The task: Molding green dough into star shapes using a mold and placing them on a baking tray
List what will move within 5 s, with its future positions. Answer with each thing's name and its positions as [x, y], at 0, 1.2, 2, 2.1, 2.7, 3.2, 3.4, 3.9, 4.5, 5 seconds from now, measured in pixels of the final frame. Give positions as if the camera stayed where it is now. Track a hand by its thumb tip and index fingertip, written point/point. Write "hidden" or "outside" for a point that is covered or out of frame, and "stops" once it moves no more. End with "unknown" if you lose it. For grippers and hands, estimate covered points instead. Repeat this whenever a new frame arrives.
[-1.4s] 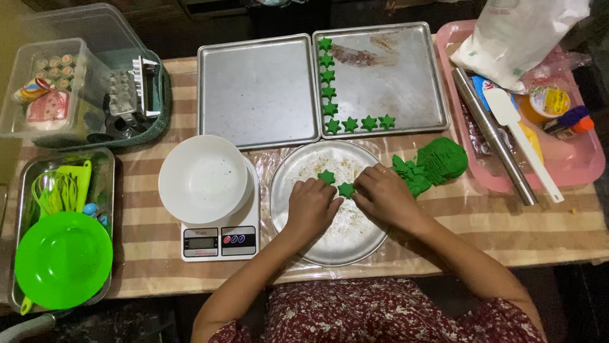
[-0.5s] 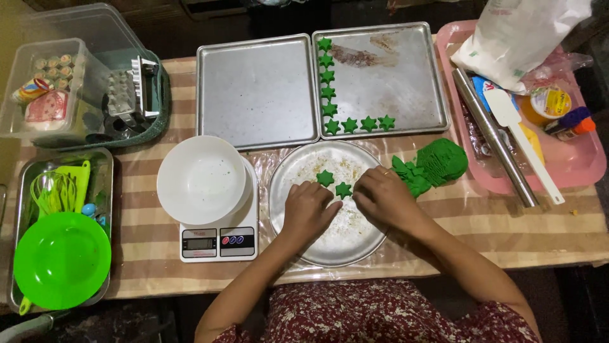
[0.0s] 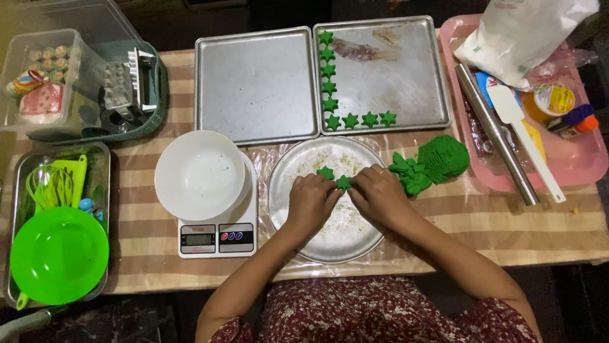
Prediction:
green dough star: [344, 182] [341, 191] [340, 197] [340, 197] [339, 196] [340, 193] [342, 189] [344, 185] [396, 137] [405, 114]
left hand: [340, 193]/[337, 188] [333, 188]/[336, 188] [335, 203]/[332, 203] [335, 203]/[332, 203] [335, 203]/[329, 201] [334, 195]/[333, 195] [338, 194]/[338, 192] [335, 194]/[335, 190] stops
right hand: [350, 190]/[353, 185] [349, 188]/[346, 184] [346, 196]/[346, 193] [343, 197]/[344, 194] [346, 194]/[344, 191] [346, 192]/[342, 185] [348, 194]/[343, 169] [342, 192]/[340, 173] [395, 149]/[393, 128] [407, 112]/[406, 104]

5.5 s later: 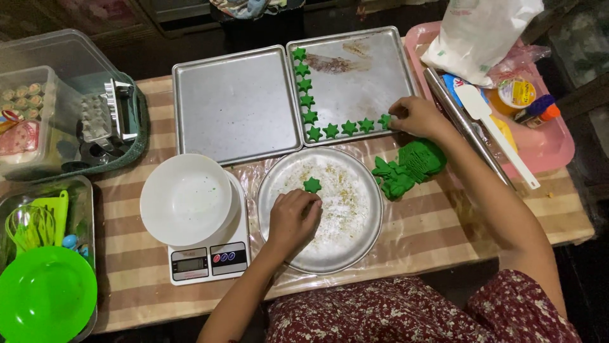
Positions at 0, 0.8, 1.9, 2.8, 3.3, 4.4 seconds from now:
left hand: [319, 202]/[319, 202] [319, 204]/[320, 203] [299, 194]/[304, 187] [317, 192]/[316, 190] stops
right hand: [390, 125]/[390, 112] [388, 126]/[387, 115] [321, 193]/[325, 187] [331, 189]/[330, 182] stops

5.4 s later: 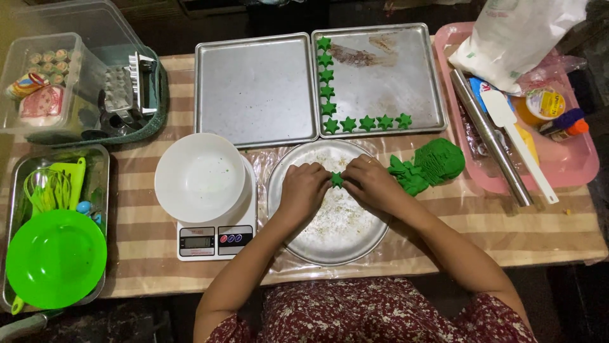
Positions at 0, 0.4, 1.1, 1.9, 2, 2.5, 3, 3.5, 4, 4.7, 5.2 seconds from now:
green dough star: [336, 179] [335, 178] [338, 169] [343, 166] [341, 168] [419, 109] [420, 117] stops
left hand: [331, 184]/[332, 179] [331, 182]/[330, 180] [335, 176]/[334, 171] [339, 180]/[337, 161] [340, 183]/[337, 161] [334, 175]/[337, 166] [335, 176]/[339, 171] stops
right hand: [344, 185]/[344, 179] [341, 180]/[343, 179] [343, 173]/[346, 144] [344, 170]/[345, 147] [341, 173]/[341, 152] [416, 117]/[415, 104] [421, 119]/[418, 113] [428, 114]/[425, 108] [426, 116]/[422, 109] [424, 117]/[419, 110] [446, 114]/[435, 103]

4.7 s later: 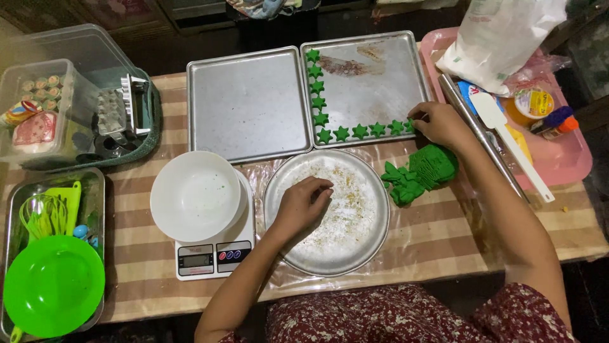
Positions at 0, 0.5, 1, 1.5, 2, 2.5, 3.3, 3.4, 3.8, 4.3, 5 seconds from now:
right hand: [415, 123]/[410, 116] [435, 119]/[424, 108] [414, 123]/[406, 110] [381, 137]/[374, 117] [376, 135]/[375, 117] [375, 133]/[375, 120] [374, 133]/[374, 117] [374, 133]/[374, 117] [383, 127]/[379, 116] [396, 134]/[390, 122] [392, 133]/[389, 121]

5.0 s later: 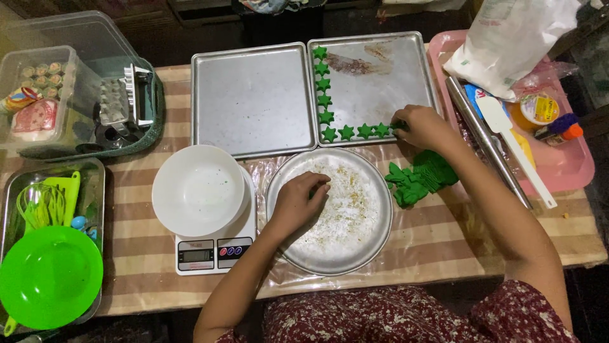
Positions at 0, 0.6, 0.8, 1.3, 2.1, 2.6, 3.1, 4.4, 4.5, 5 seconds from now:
green dough star: [398, 126] [398, 127] [398, 127] [398, 127] [398, 127] [398, 127] [398, 127] [407, 127] stops
green dough star: hidden [417, 125] [417, 124] [426, 121] [425, 124] [426, 123] hidden hidden hidden [430, 122]
right hand: [397, 133]/[393, 121] [417, 131]/[411, 119] [416, 132]/[413, 119] [426, 129]/[425, 119] [432, 127]/[424, 117] [430, 131]/[427, 118] [405, 131]/[401, 118] [410, 129]/[405, 120] [421, 117]/[415, 109] [431, 133]/[428, 118]

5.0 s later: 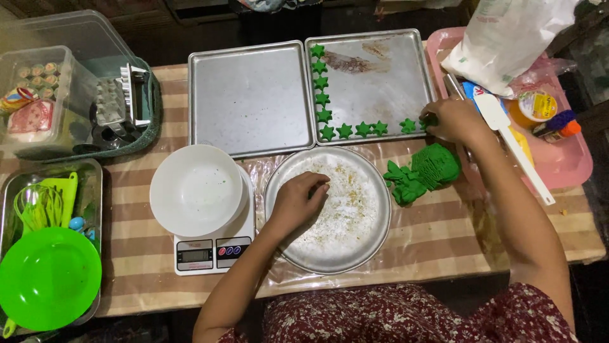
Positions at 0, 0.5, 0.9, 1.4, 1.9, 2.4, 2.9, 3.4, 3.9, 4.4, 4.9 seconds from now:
right hand: [429, 130]/[426, 116] [379, 136]/[379, 120] [378, 134]/[378, 120] [385, 131]/[384, 119] [362, 134]/[360, 122] [365, 132]/[364, 117] [366, 133]/[364, 117] [347, 137]/[343, 120] [347, 137]/[342, 124] [349, 137]/[345, 124] [351, 132]/[347, 123]

